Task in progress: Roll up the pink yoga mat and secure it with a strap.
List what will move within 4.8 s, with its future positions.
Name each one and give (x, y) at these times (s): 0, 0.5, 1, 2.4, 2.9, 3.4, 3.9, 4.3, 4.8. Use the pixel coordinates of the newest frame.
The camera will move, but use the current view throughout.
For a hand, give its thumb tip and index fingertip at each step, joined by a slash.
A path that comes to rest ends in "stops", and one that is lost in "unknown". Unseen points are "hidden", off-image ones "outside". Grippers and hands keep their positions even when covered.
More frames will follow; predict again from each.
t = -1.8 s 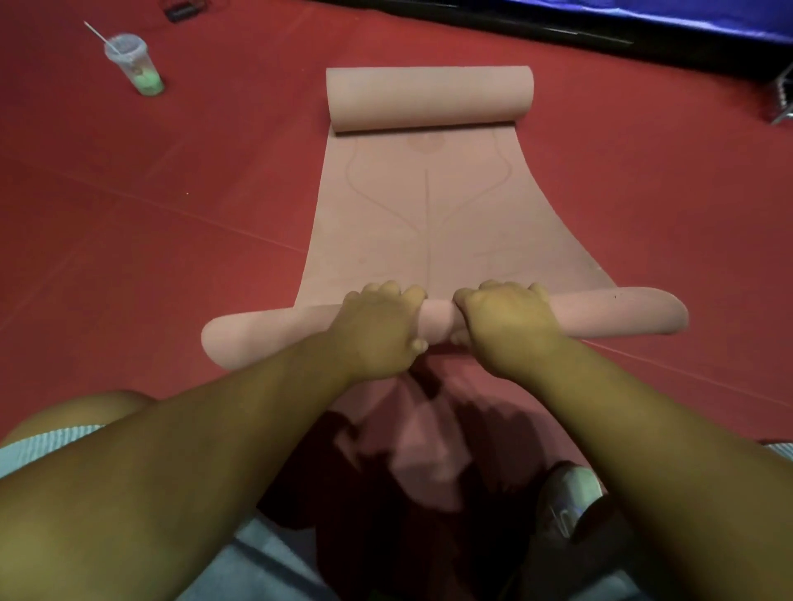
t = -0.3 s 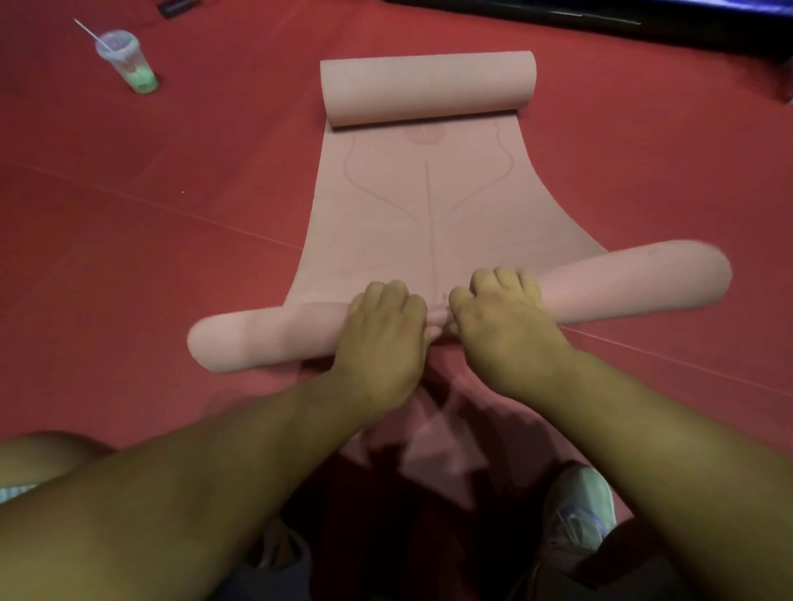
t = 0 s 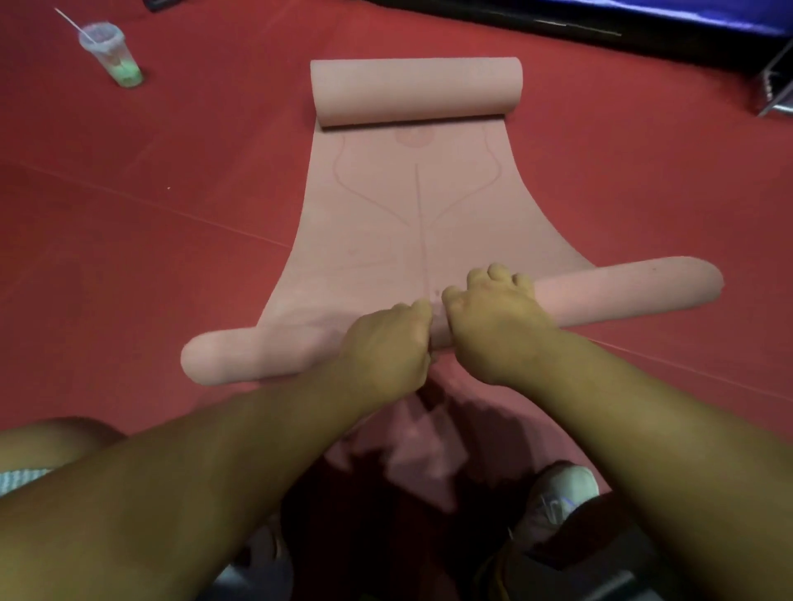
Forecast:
left hand: (436, 345)/(419, 327) (420, 347)/(407, 299) (431, 364)/(421, 334) (398, 328)/(403, 309) (429, 323)/(408, 315) (424, 299)/(423, 282) (429, 296)/(409, 295) (433, 345)/(408, 324) (440, 366)/(419, 341)
right hand: (454, 332)/(455, 304) (449, 311)/(467, 316) (442, 353)/(449, 334) (468, 316)/(453, 298) (476, 314)/(462, 302) (493, 293)/(472, 278) (475, 284)/(469, 289) (444, 328)/(463, 320) (448, 347)/(453, 331)

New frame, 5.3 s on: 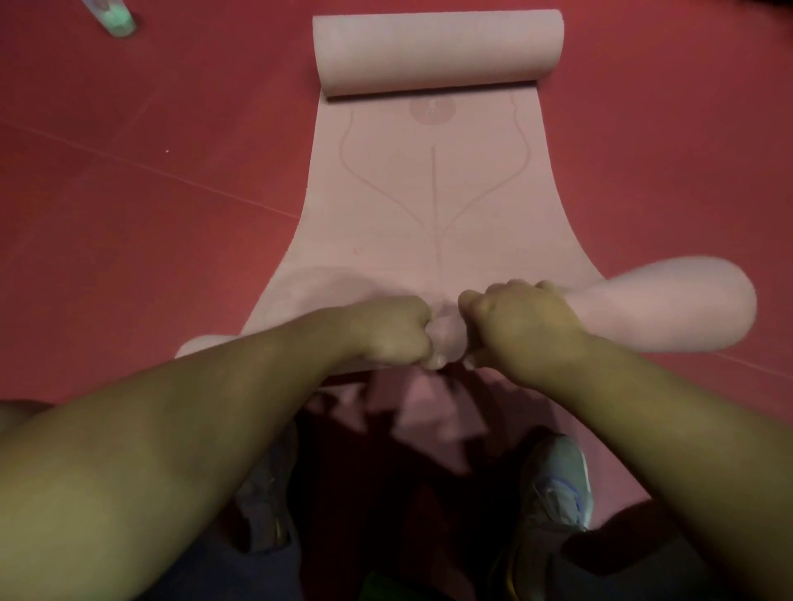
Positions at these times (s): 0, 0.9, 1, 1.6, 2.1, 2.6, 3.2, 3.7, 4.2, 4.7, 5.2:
pink yoga mat: (441, 203) (447, 206) (447, 206) (439, 211) (443, 218) (441, 222) (442, 222) (446, 224) (444, 231) (446, 239) (445, 243)
left hand: (438, 365)/(434, 359) (441, 351)/(439, 312) (437, 346)/(438, 322) (412, 366)/(427, 327) (431, 372)/(434, 340) (413, 397)/(441, 357) (432, 367)/(446, 305) (427, 373)/(434, 316) (422, 367)/(426, 323) (426, 382)/(444, 319) (431, 393)/(444, 321)
right hand: (463, 350)/(469, 313) (472, 353)/(478, 329) (459, 355)/(470, 318) (447, 357)/(461, 323) (461, 374)/(456, 326) (469, 389)/(459, 341) (470, 370)/(462, 326) (466, 381)/(465, 324) (467, 386)/(459, 332) (474, 393)/(463, 346) (471, 385)/(457, 334)

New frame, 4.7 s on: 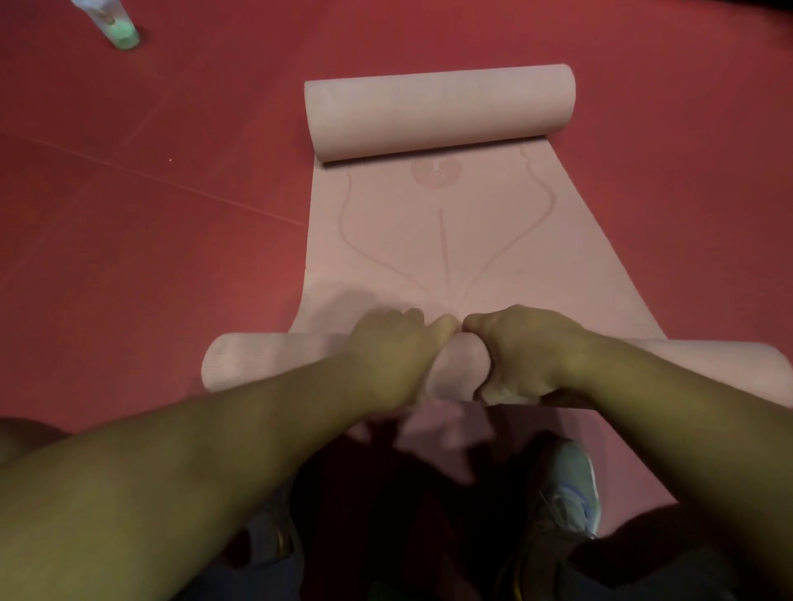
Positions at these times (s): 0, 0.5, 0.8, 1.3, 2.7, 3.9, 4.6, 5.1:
pink yoga mat: (449, 243) (447, 247) (441, 250) (437, 253) (435, 255) (432, 274) (432, 283) (427, 296)
left hand: (430, 386)/(447, 322) (435, 397)/(447, 324) (425, 409)/(441, 356) (429, 403)/(437, 348) (423, 390)/(431, 333) (421, 408)/(430, 349) (420, 419)/(442, 333) (414, 433)/(444, 352)
right hand: (479, 397)/(467, 350) (475, 389)/(460, 338) (468, 403)/(455, 345) (458, 401)/(452, 339) (463, 409)/(446, 317) (463, 419)/(451, 341) (470, 406)/(451, 342) (466, 425)/(453, 359)

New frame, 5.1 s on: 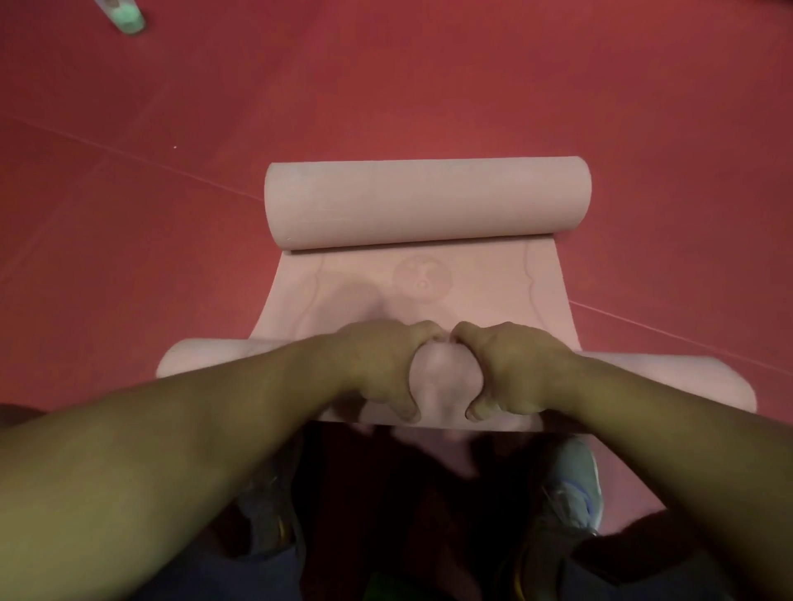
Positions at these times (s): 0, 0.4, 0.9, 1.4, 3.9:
pink yoga mat: (434, 288) (432, 294) (423, 303) (416, 306) (427, 346)
left hand: (418, 425)/(449, 345) (423, 427)/(448, 353) (425, 433)/(445, 363) (419, 429)/(437, 350) (454, 462)/(480, 368)
right hand: (471, 419)/(458, 352) (466, 439)/(442, 347) (465, 447)/(433, 352) (456, 432)/(434, 334) (510, 443)/(484, 403)

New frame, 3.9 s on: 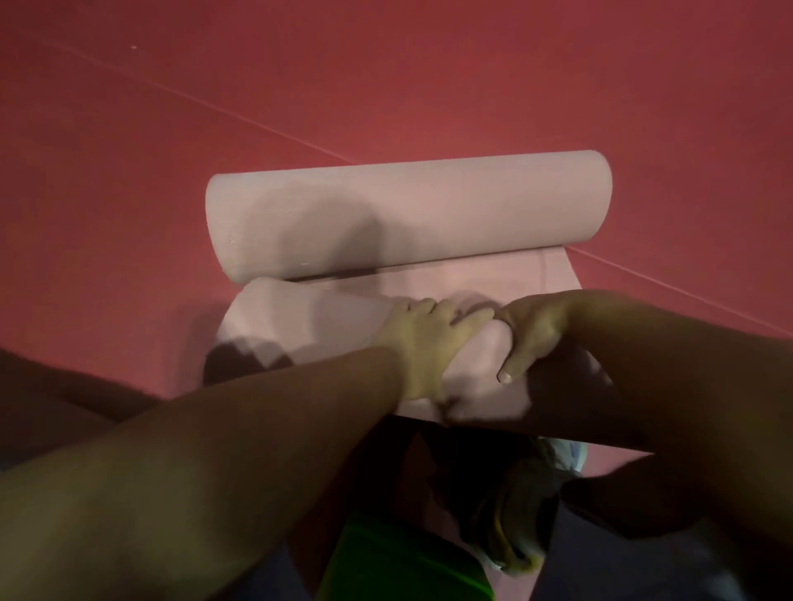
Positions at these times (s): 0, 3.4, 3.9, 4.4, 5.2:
pink yoga mat: (421, 280) (423, 306) (414, 316) (416, 308) (419, 331)
left hand: (444, 402)/(478, 306) (406, 411)/(426, 331) (401, 423)/(412, 397) (387, 410)/(407, 369) (389, 417)/(399, 391)

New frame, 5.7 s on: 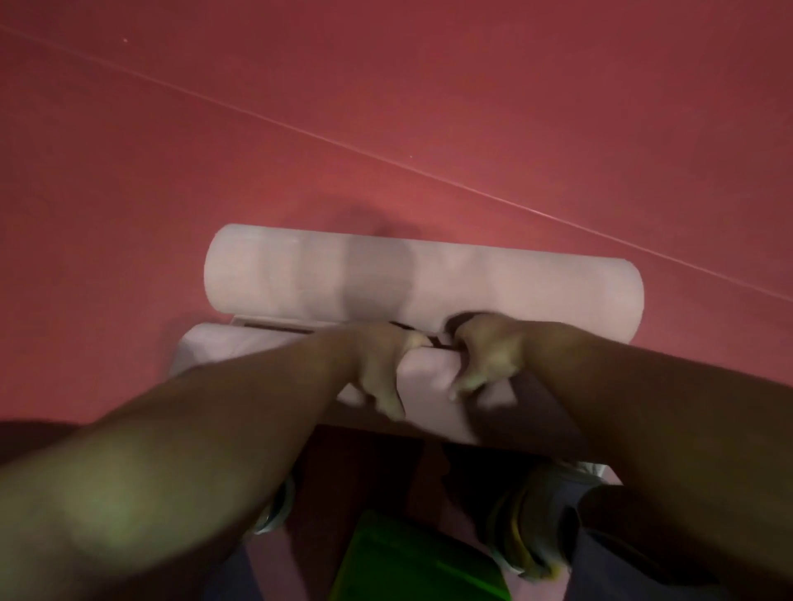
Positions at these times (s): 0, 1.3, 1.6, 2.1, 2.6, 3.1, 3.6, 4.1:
left hand: (396, 419)/(431, 363) (396, 411)/(434, 355) (402, 406)/(429, 356) (409, 403)/(420, 374) (399, 411)/(431, 360) (390, 413)/(441, 329) (404, 391)/(427, 332) (384, 410)/(423, 359)
right hand: (443, 401)/(454, 354) (448, 412)/(446, 353) (456, 419)/(445, 338) (449, 424)/(437, 350) (440, 405)/(447, 356) (458, 389)/(445, 330) (450, 399)/(444, 330) (445, 430)/(434, 340)

